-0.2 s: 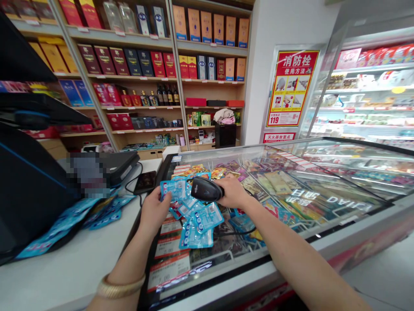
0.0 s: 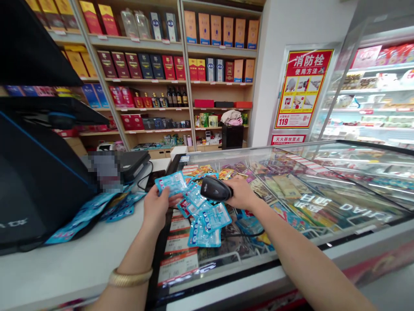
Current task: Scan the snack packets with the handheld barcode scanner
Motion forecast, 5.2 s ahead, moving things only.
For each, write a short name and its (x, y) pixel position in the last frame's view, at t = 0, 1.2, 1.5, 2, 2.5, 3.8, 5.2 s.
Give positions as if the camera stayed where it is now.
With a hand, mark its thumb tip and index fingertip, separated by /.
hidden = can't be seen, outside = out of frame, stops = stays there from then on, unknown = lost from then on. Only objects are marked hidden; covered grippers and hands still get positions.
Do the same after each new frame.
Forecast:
black handheld barcode scanner: (215, 189) (222, 180) (221, 181) (219, 183) (216, 188) (218, 188) (219, 181)
blue snack packet: (171, 183) (116, 193) (116, 193) (116, 193) (116, 193) hidden hidden
blue snack packet: (196, 196) (196, 196) (199, 194) (194, 194) (186, 188) (113, 188) (115, 194)
left hand: (169, 188)/(168, 186) (193, 197)/(190, 187) (197, 201)/(189, 185) (190, 193)/(184, 184) (183, 189)/(177, 186) (127, 187)/(118, 183) (201, 205)/(191, 203)
right hand: (222, 198)/(221, 193) (225, 191)/(225, 185) (224, 191)/(224, 184) (225, 192)/(223, 186) (221, 197)/(222, 193) (221, 197)/(218, 191) (224, 191)/(224, 185)

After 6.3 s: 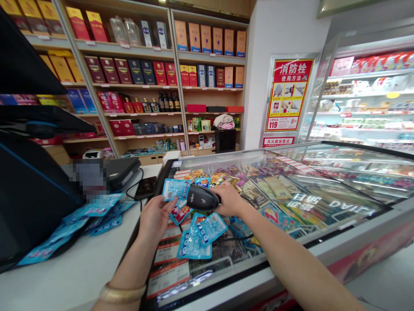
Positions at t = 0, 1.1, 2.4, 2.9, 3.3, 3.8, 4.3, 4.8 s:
black handheld barcode scanner: (202, 199) (208, 195) (211, 187) (211, 188) (207, 193) (206, 195) (208, 193) (212, 192)
blue snack packet: (176, 190) (110, 190) (101, 204) (101, 204) hidden hidden hidden hidden
blue snack packet: (180, 213) (180, 213) (188, 206) (179, 194) (174, 192) (174, 193) (168, 190) hidden
left hand: (166, 195)/(163, 196) (106, 200)/(96, 198) (190, 217)/(183, 198) (179, 196)/(179, 199) (177, 197)/(173, 199) (176, 197)/(174, 197) (169, 194)/(167, 198) (115, 195)/(110, 192)
right hand: (208, 208)/(209, 201) (211, 205)/(212, 200) (217, 197)/(214, 191) (216, 197)/(215, 191) (216, 202)/(212, 195) (214, 203)/(213, 198) (216, 202)/(213, 197) (219, 199)/(213, 194)

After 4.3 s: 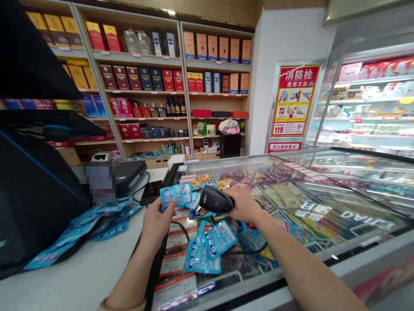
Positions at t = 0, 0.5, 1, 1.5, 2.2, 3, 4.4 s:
black handheld barcode scanner: (215, 200) (220, 198) (223, 191) (224, 188) (224, 184) (216, 198) (221, 196)
blue snack packet: (202, 259) (202, 259) (202, 259) (207, 256) (203, 222) (178, 200) (97, 202)
left hand: (176, 199)/(174, 203) (122, 199)/(118, 196) (166, 197)/(161, 194) (198, 278)/(203, 228) (205, 232)/(202, 213) (179, 203)/(168, 187) (117, 199)/(103, 203)
right hand: (224, 210)/(221, 204) (227, 206)/(221, 200) (227, 202)/(225, 194) (229, 198)/(228, 192) (230, 195)/(227, 187) (223, 208)/(222, 202) (226, 204)/(225, 201)

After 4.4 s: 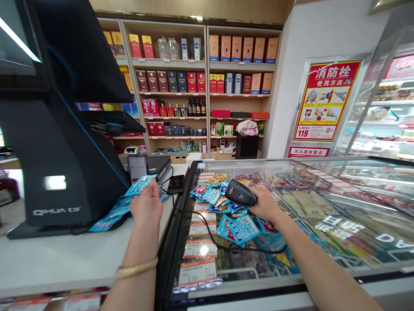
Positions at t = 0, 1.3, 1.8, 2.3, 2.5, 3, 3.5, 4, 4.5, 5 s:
black handheld barcode scanner: (240, 194) (244, 183) (247, 181) (236, 195) (236, 195) (235, 195) (238, 194) (238, 196) (240, 191) (238, 189)
blue snack packet: (245, 229) (248, 226) (234, 203) (208, 190) (209, 190) (210, 190) (189, 183) (146, 188) hidden hidden
left hand: (153, 185)/(144, 187) (236, 233)/(230, 219) (224, 201)/(216, 195) (200, 191)/(195, 187) (201, 192)/(197, 187) (201, 192)/(198, 188) (181, 189)/(179, 189) (156, 187)/(151, 182) (210, 200)/(207, 198) (236, 243)/(241, 220)
right hand: (245, 202)/(243, 199) (249, 195)/(247, 187) (250, 192)/(250, 187) (242, 204)/(241, 200) (241, 206)/(240, 200) (241, 205)/(239, 200) (243, 205)/(241, 201) (244, 205)/(243, 203) (244, 201)/(243, 196) (241, 200)/(242, 193)

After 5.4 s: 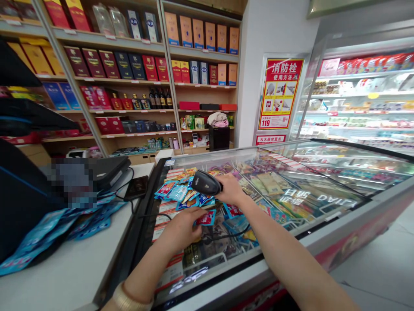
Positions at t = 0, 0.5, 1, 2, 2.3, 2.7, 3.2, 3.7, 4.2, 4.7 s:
black handheld barcode scanner: (206, 183) (209, 178) (200, 193) (200, 192) (202, 191) (204, 190) (207, 185) (205, 186) (205, 186) (203, 188)
blue snack packet: (205, 218) (178, 196) (157, 192) (160, 193) (149, 195) hidden hidden hidden hidden hidden
blue snack packet: (165, 190) (165, 190) (165, 190) (165, 190) (165, 190) (165, 190) (165, 190) (165, 191) (167, 189) (159, 200)
left hand: (198, 228)/(211, 216) (178, 198)/(178, 197) (161, 196)/(155, 194) (163, 195)/(156, 195) (152, 196)/(151, 195) (94, 197)/(88, 195) (134, 192)/(131, 188) (174, 206)/(182, 191) (168, 192)/(161, 189) (170, 194)/(167, 188)
right hand: (209, 194)/(209, 185) (212, 189)/(211, 181) (207, 202)/(207, 197) (207, 201)/(207, 197) (208, 200)/(207, 196) (210, 199)/(208, 195) (211, 194)/(210, 190) (211, 195)/(209, 190) (210, 195)/(209, 190) (209, 198)/(208, 194)

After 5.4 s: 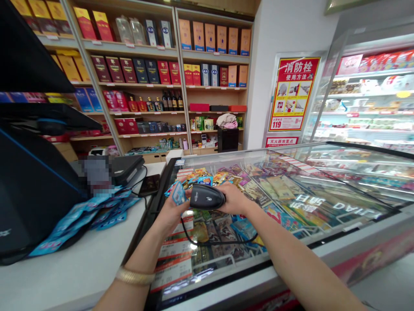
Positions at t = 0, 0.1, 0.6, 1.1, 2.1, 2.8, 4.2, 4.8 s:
black handheld barcode scanner: (207, 197) (207, 197) (208, 196) (212, 190) (216, 183) (214, 185) (216, 186) (218, 185)
blue snack packet: (178, 194) (178, 194) (177, 192) (118, 176) hidden hidden hidden hidden
blue snack packet: hidden hidden hidden (174, 189) (181, 186) (186, 181) (146, 172) hidden
left hand: (195, 199)/(186, 180) (195, 199)/(187, 180) (194, 197)/(187, 182) (111, 172)/(121, 169) (182, 188)/(174, 185) (182, 186)/(181, 181) (151, 176)/(145, 177) (135, 178)/(134, 177)
right hand: (212, 208)/(212, 203) (211, 208)/(212, 203) (212, 207)/(212, 201) (214, 199)/(214, 196) (219, 193)/(219, 185) (220, 194)/(218, 187) (220, 195)/(220, 191) (221, 194)/(222, 189)

